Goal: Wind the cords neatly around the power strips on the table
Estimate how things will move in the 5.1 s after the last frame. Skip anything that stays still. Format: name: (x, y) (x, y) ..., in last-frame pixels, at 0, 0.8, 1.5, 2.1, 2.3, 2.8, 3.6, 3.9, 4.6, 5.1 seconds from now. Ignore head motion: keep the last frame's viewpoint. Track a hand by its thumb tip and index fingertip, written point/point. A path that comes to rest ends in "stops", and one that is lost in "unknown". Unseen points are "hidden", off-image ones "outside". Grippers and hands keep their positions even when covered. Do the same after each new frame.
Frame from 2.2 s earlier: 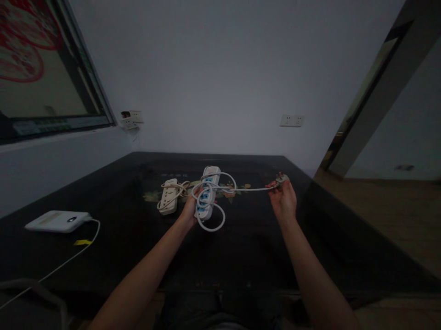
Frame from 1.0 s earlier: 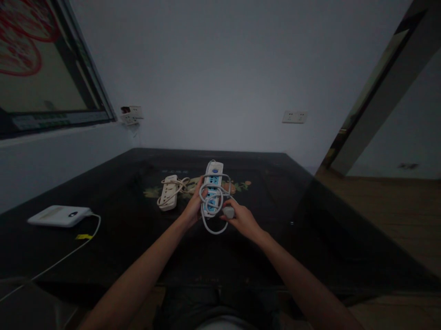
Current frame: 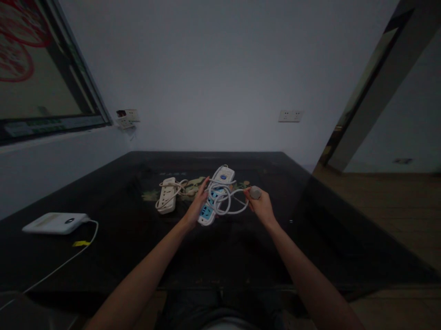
white power strip with blue sockets and cord: (216, 195) (211, 193) (215, 196) (211, 192) (212, 193) (213, 194) (210, 192) (214, 193) (202, 190) (206, 192)
left hand: (209, 191)/(208, 178) (208, 192)/(203, 179) (215, 196)/(208, 182) (215, 196)/(203, 180) (216, 199)/(203, 181) (217, 198)/(206, 182) (218, 199)/(200, 182) (221, 202)/(203, 182) (212, 194)/(195, 181) (215, 197)/(200, 183)
right hand: (244, 190)/(245, 194) (245, 194)/(248, 200) (229, 215)/(227, 214) (230, 207)/(227, 205) (229, 208)/(225, 207) (228, 217)/(226, 198) (225, 209)/(225, 196) (225, 207)/(226, 203) (237, 205)/(235, 206) (221, 227)/(212, 225)

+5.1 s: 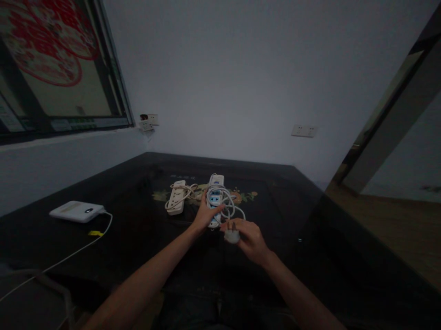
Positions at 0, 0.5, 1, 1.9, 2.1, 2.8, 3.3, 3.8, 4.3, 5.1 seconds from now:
white power strip with blue sockets and cord: (216, 199) (210, 199) (205, 192) (212, 195) (213, 196) (214, 198) (214, 197) (219, 205) (216, 207) (205, 202)
left hand: (223, 204)/(210, 189) (217, 198)/(212, 193) (213, 197)/(204, 186) (219, 201)/(210, 189) (219, 201)/(211, 189) (221, 203)/(212, 190) (221, 204)/(213, 189) (225, 211)/(218, 195) (222, 208)/(217, 196) (208, 199)/(200, 187)
right hand: (229, 235)/(221, 232) (255, 219)/(253, 217) (261, 197)/(255, 202) (241, 212)/(241, 223) (242, 212)/(239, 224) (236, 219)/(232, 222) (232, 229)/(230, 228) (239, 216)/(238, 205) (242, 210)/(237, 204) (229, 226)/(226, 222)

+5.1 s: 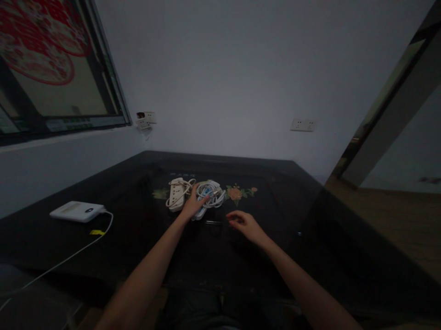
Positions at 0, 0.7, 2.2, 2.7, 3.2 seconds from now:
left hand: (208, 195)/(199, 184) (202, 198)/(198, 187) (237, 209)/(244, 221) unknown
right hand: (230, 222)/(226, 217) (230, 223)/(226, 221) (218, 216)/(217, 220) (217, 215)/(214, 218) (216, 228)/(211, 216)

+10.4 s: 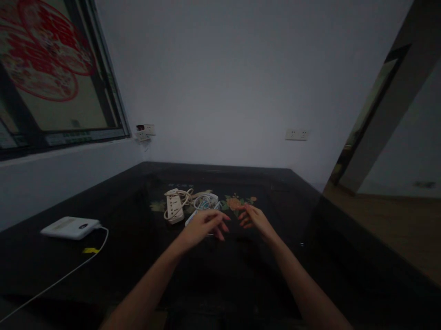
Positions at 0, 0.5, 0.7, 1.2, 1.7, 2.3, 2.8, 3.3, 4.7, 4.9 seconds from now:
white power strip with blue sockets and cord: (201, 208) (202, 213) (202, 212) (204, 213) (231, 227) (245, 232) stops
left hand: (224, 217)/(229, 221) (200, 211)/(199, 203) (201, 216)/(200, 204) (202, 218)/(198, 206) (233, 238)/(229, 218) (238, 206)/(241, 206) (260, 226)/(259, 212) (257, 224)/(259, 217) (256, 240)/(255, 239) (243, 220)/(241, 221)
right hand: (244, 205)/(239, 210) (218, 214)/(221, 199) (214, 214)/(215, 201) (212, 209)/(212, 208) (238, 218)/(239, 218) (261, 216)/(259, 212) (265, 219)/(261, 216) (263, 219)/(260, 217) (265, 229)/(264, 231) (259, 224)/(256, 225)

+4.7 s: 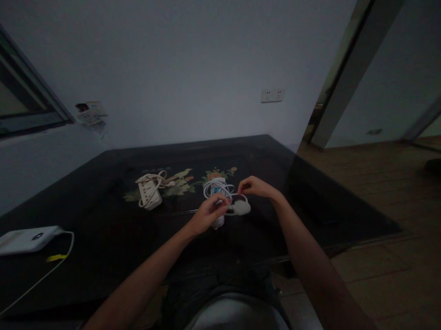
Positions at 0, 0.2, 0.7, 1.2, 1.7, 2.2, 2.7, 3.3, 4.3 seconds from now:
left hand: (228, 207)/(229, 207) (215, 192)/(214, 193) (212, 191)/(210, 193) (214, 192)/(212, 195) (211, 189)/(210, 193) (217, 193)/(214, 192) (216, 194)/(216, 200) (217, 194)/(216, 194) (217, 194)/(218, 201)
right hand: (241, 194)/(240, 196) (236, 192)/(233, 193) (231, 196)/(232, 195) (236, 197)/(233, 197) (230, 193)/(228, 189) (227, 202)/(232, 202) (230, 200)/(233, 205) (234, 200)/(236, 199) (235, 206)/(240, 209)

